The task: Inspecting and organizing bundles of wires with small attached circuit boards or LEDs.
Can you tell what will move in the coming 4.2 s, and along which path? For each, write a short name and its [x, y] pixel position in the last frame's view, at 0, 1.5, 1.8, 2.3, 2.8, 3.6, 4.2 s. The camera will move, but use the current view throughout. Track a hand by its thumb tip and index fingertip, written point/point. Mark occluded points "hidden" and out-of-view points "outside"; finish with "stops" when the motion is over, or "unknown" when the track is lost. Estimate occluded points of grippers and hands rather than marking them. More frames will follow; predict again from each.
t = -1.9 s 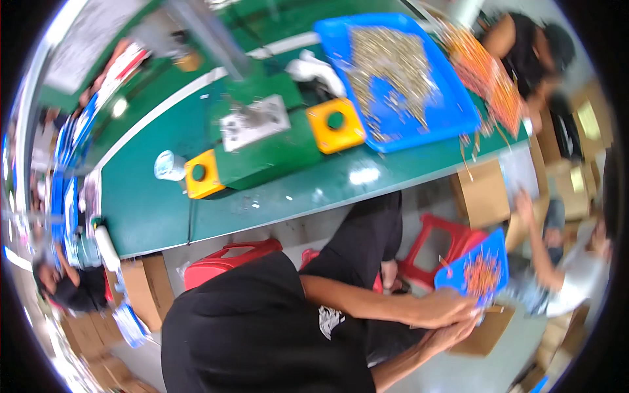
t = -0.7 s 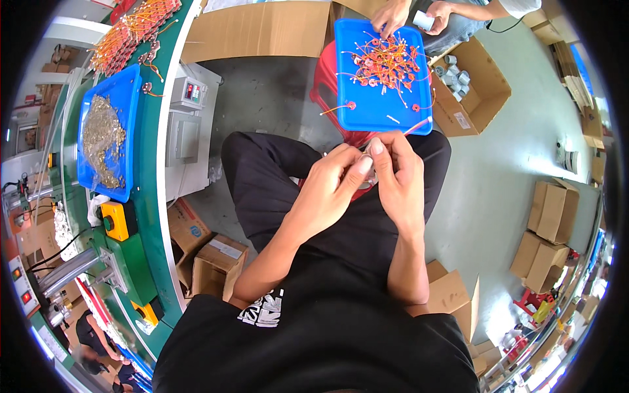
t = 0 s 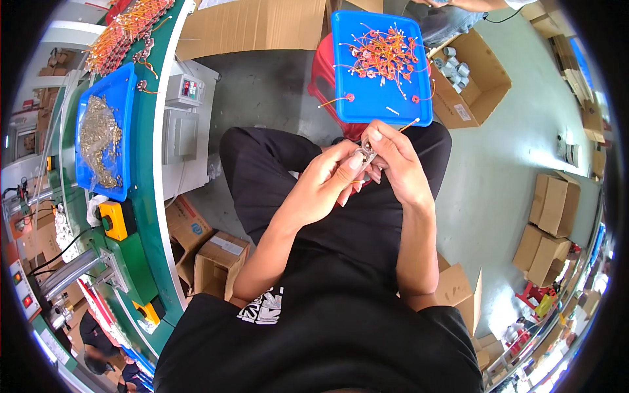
circuit board strip with orange wires: [365, 159] [336, 161] [331, 168] [337, 169] [333, 165] [330, 136] [339, 122]
left hand: [359, 155]/[366, 169] [352, 153]/[347, 170] [344, 155]/[347, 176] [349, 150]/[350, 179] [345, 148]/[350, 170] [342, 123]/[342, 139] [328, 89]/[349, 92]
right hand: [372, 132]/[368, 152] [357, 155]/[360, 162] [352, 162]/[352, 170] [358, 162]/[357, 165] [443, 151]/[429, 154] [389, 155]/[389, 152] [402, 125]/[402, 117]

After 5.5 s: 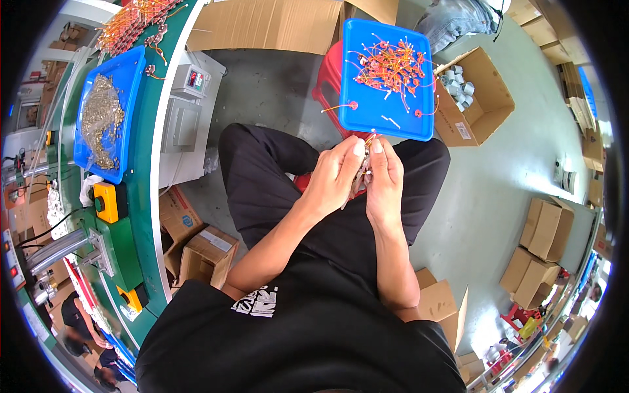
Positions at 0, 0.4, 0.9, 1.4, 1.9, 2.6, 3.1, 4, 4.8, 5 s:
circuit board strip with orange wires: [363, 169] [372, 157] [364, 160] [351, 182] [334, 191] [340, 185] [333, 174] [351, 153] [355, 158] [353, 161]
left hand: [360, 145]/[359, 158] [355, 138]/[363, 165] [362, 141]/[360, 167] [357, 143]/[352, 175] [348, 135]/[328, 176] [336, 134]/[348, 168] [323, 120]/[356, 150] [346, 141]/[352, 145] [359, 152]/[353, 163] [355, 146]/[358, 164]
right hand: [377, 141]/[369, 160] [396, 141]/[380, 152] [370, 149]/[369, 156] [365, 161]/[368, 163] [421, 110]/[419, 103] [384, 116]/[381, 112] [343, 162]/[344, 147] [386, 127]/[382, 127] [367, 147]/[370, 152] [364, 149]/[366, 156]

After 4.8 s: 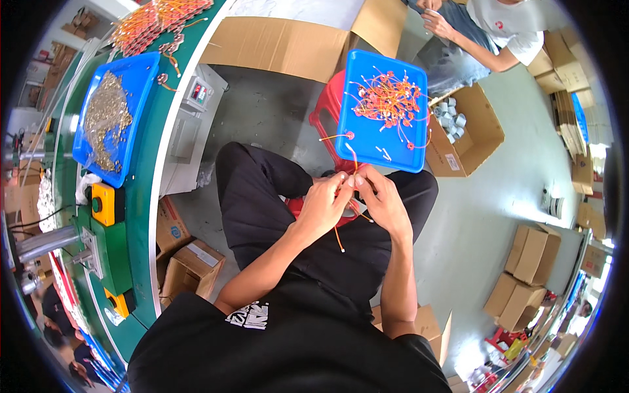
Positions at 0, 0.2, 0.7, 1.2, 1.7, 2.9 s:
circuit board strip with orange wires: [349, 187] [346, 189] [350, 152] [366, 104] [343, 127] [330, 174]
left hand: [352, 181]/[346, 190] [349, 176]/[351, 192] [363, 142]/[359, 153] [376, 96]/[374, 109] [348, 105]/[355, 114] [333, 173]/[335, 164]
right hand: [360, 177]/[363, 182] [357, 179]/[359, 185] [379, 147]/[375, 140] [394, 153]/[386, 140] [396, 158]/[385, 143] [399, 161]/[390, 153]

